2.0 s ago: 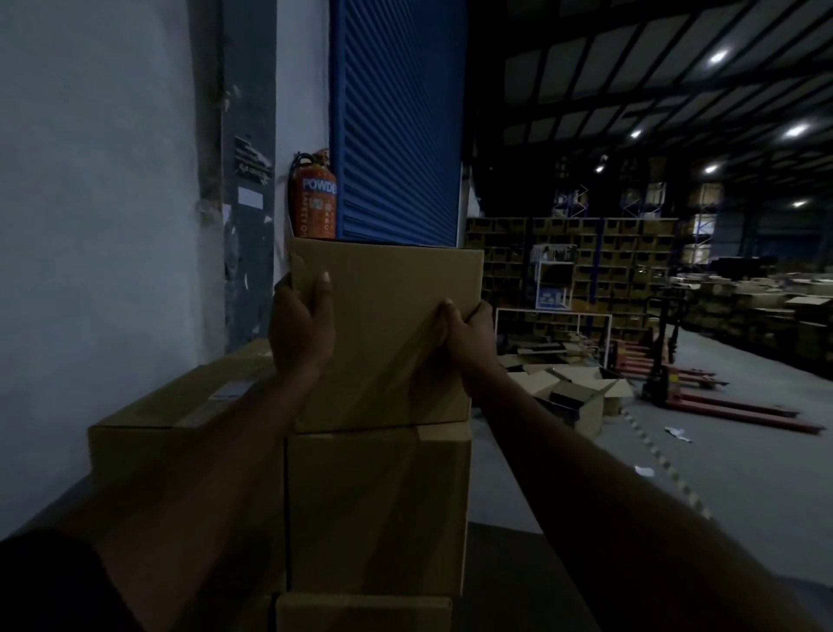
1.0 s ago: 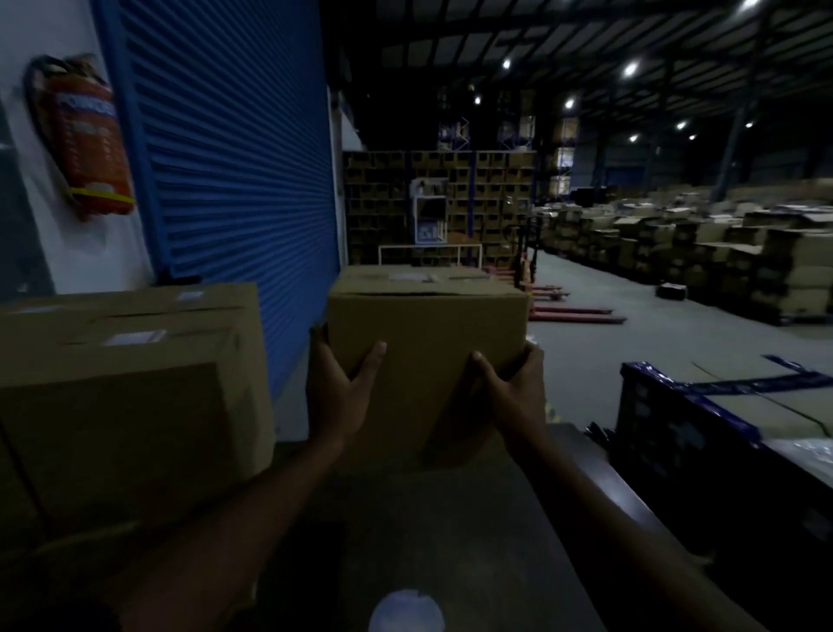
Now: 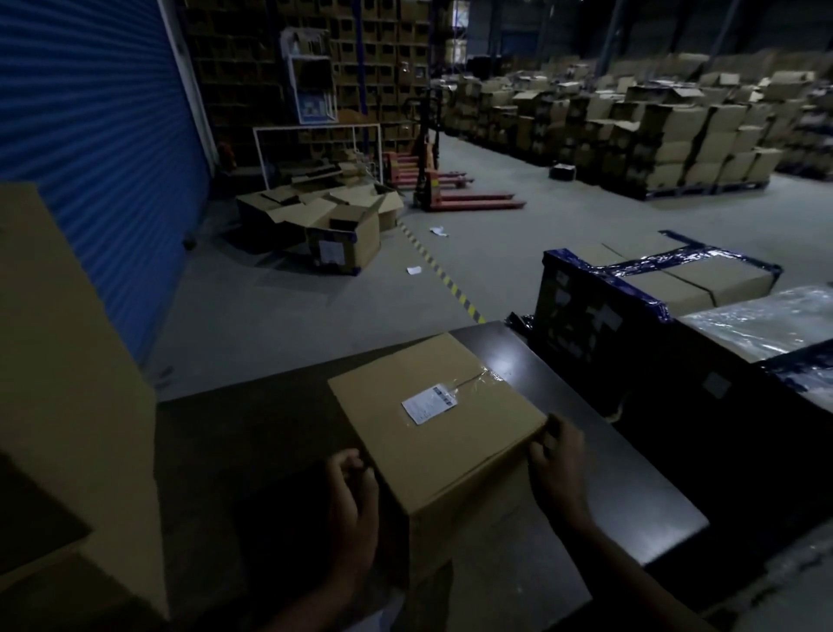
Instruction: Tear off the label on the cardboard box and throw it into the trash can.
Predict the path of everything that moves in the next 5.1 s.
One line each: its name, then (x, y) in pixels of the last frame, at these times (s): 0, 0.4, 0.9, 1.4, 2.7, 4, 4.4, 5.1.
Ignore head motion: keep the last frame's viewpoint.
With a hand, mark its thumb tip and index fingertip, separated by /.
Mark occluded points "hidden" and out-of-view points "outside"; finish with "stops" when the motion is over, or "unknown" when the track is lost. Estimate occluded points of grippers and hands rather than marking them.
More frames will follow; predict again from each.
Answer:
brown cardboard box: (439, 446) (437, 439) (451, 433) (456, 429) (449, 434) (446, 439) (451, 436) (464, 436)
white barcode label: (429, 403) (432, 396) (445, 404) (441, 410) (448, 403) (444, 410) (447, 408) (451, 403)
left hand: (377, 469)/(361, 454) (405, 403)/(352, 351) (447, 409)/(382, 359) (445, 409)/(383, 357) (444, 406)/(381, 365) (446, 402)/(404, 363) (445, 379)/(401, 337) (447, 392)/(385, 357)
right hand: (532, 452)/(536, 436) (479, 419)/(494, 415) (453, 399)/(455, 380) (449, 400)/(449, 382) (464, 404)/(474, 388) (452, 400)/(456, 383) (457, 411)/(465, 411) (454, 401)/(455, 391)

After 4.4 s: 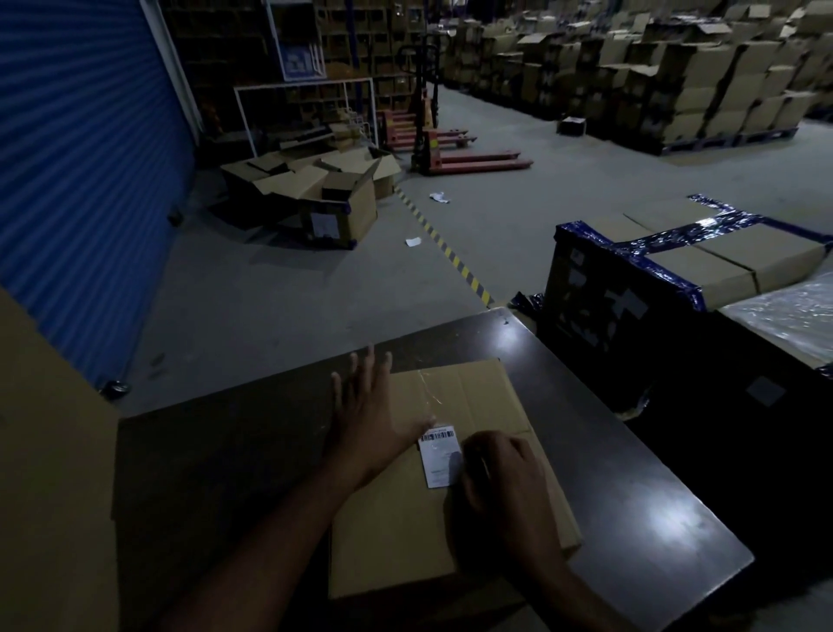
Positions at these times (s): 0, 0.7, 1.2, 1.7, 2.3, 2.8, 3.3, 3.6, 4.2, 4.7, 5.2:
brown cardboard box: (448, 489) (464, 488) (463, 487) (453, 496) (435, 497) (432, 498) (439, 495) (452, 502) (471, 502) stops
white barcode label: (441, 456) (446, 450) (445, 451) (443, 455) (441, 453) (443, 454) (441, 457) (461, 459) stops
left hand: (439, 416)/(385, 356) (440, 440)/(365, 384) (438, 440)/(364, 385) (424, 447)/(346, 400) (443, 454)/(365, 390) (442, 452)/(363, 393) (406, 445)/(337, 394) (429, 467)/(342, 403) (453, 460)/(389, 388) stops
right hand: (455, 465)/(464, 465) (451, 448)/(451, 434) (462, 447)/(461, 422) (459, 465)/(466, 456) (460, 459)/(470, 442) (471, 460)/(479, 438) (480, 482)/(470, 462) (491, 461)/(480, 439) (484, 468)/(491, 448) (492, 467)/(496, 447) (489, 463)/(497, 442)

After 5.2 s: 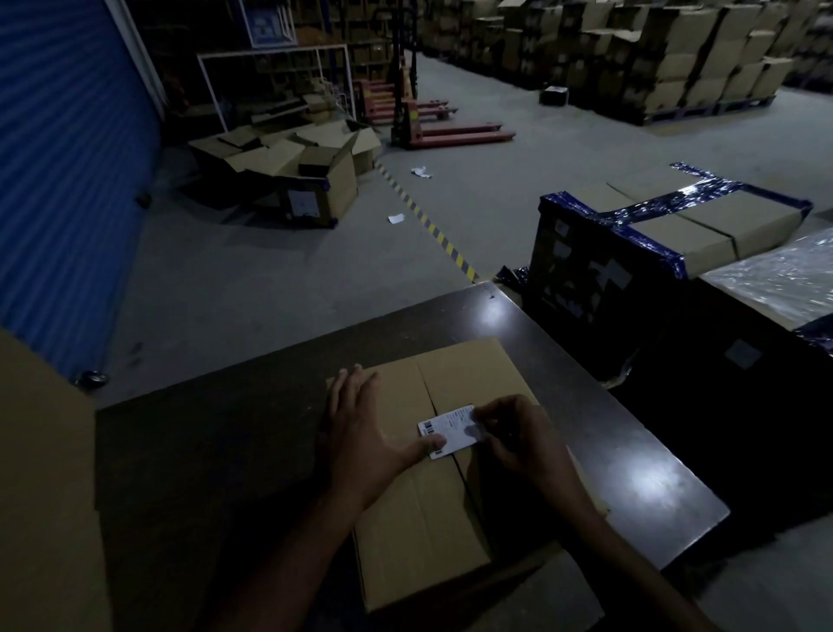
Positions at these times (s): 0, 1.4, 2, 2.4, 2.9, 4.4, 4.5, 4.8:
brown cardboard box: (458, 477) (461, 477) (446, 476) (439, 479) (437, 479) (449, 479) stops
white barcode label: (452, 431) (455, 431) (434, 429) (434, 429) (434, 429) (428, 434) stops
left hand: (443, 434)/(375, 366) (434, 415)/(372, 367) (415, 433)/(333, 368) (439, 441)/(359, 373) stops
right hand: (478, 434)/(486, 413) (487, 464)/(496, 445) (467, 412)/(465, 395) (453, 426)/(465, 411) (460, 425)/(467, 404) (450, 439)/(447, 412) (451, 440)/(448, 411) (454, 444)/(454, 422)

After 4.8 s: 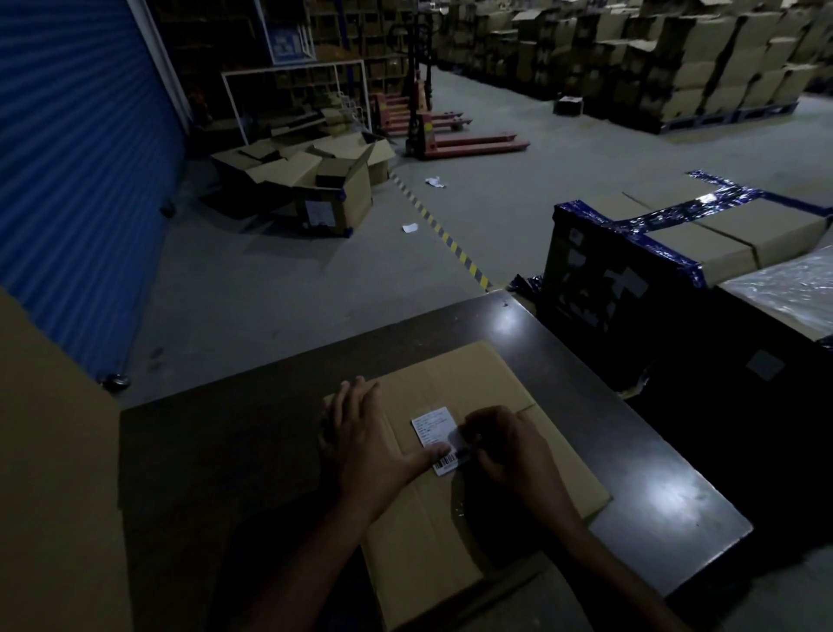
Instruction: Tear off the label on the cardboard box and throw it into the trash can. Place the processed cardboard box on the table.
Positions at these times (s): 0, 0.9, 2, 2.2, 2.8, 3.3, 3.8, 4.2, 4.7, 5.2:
brown cardboard box: (461, 485) (463, 474) (462, 474) (465, 475) (468, 479) (456, 469) (445, 471) stops
white barcode label: (440, 439) (437, 435) (440, 433) (440, 434) (439, 434) (488, 430) (730, 625) outside hidden hidden
left hand: (449, 443)/(374, 376) (449, 442)/(371, 372) (453, 448)/(377, 382) (454, 449)/(376, 382) (447, 449)/(379, 380) (386, 396)/(385, 382) (745, 619)/(739, 583) outside outside (812, 568)/(784, 521)
right hand: (466, 449)/(466, 426) (468, 459)/(468, 448) (466, 445)/(476, 421) (459, 454)/(472, 433) (453, 433)/(459, 430) (506, 445)/(502, 453) outside outside outside (751, 564)/(754, 560)

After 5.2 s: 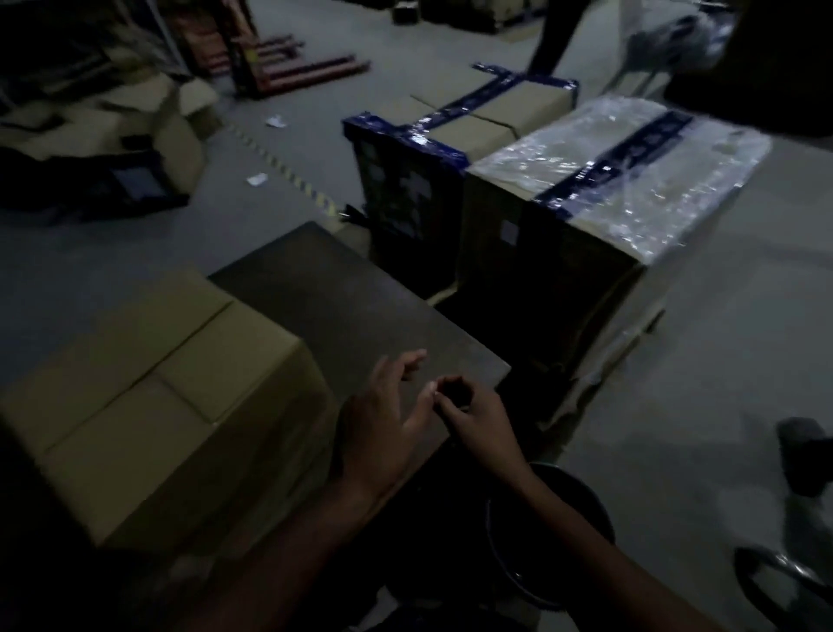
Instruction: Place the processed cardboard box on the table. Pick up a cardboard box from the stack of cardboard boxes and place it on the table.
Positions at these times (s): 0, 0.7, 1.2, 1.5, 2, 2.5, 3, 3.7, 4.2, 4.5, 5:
brown cardboard box: (169, 417) (197, 410) (218, 347) (259, 262) (282, 227) (291, 223) stops
left hand: (432, 382)/(425, 353) (136, 444)/(68, 420) (160, 367)/(76, 340) (210, 253)/(150, 225) (244, 207)/(203, 197) (197, 217)/(162, 200) outside unknown
right hand: (429, 395)/(427, 391) (223, 347)/(237, 329) (245, 298)/(274, 269) (284, 212)/(309, 189) (306, 181)/(324, 165) (227, 206)/(227, 195) outside unknown

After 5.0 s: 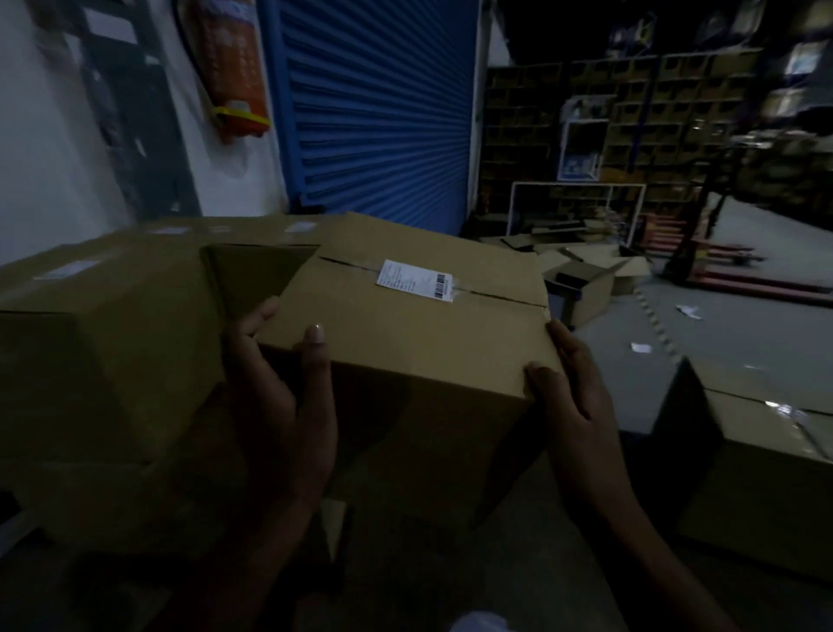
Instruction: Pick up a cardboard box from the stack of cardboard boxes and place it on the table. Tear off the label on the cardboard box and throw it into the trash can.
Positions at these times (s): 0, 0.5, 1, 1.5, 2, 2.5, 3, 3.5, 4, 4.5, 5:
brown cardboard box: (406, 365) (637, 576) (681, 623) (690, 625) (691, 622) (690, 623) (695, 628) (691, 624) (661, 616) stops
left hand: (313, 332)/(269, 302) (607, 570)/(554, 515) (663, 626)/(618, 572) (694, 566)/(633, 472) (700, 566)/(636, 483) (696, 565)/(636, 489) (704, 568)/(639, 489) (702, 569)/(641, 490) (668, 539)/(602, 442) (678, 566)/(611, 464) (682, 566)/(614, 466)
right hand: (538, 361)/(556, 313) (822, 601)/(825, 546) outside (712, 588)/(724, 550) (717, 572)/(724, 552) (729, 586)/(724, 562) (728, 591)/(728, 574) (736, 601)/(738, 585) (728, 573)/(733, 571) (695, 570)/(709, 552) (706, 580)/(731, 563)

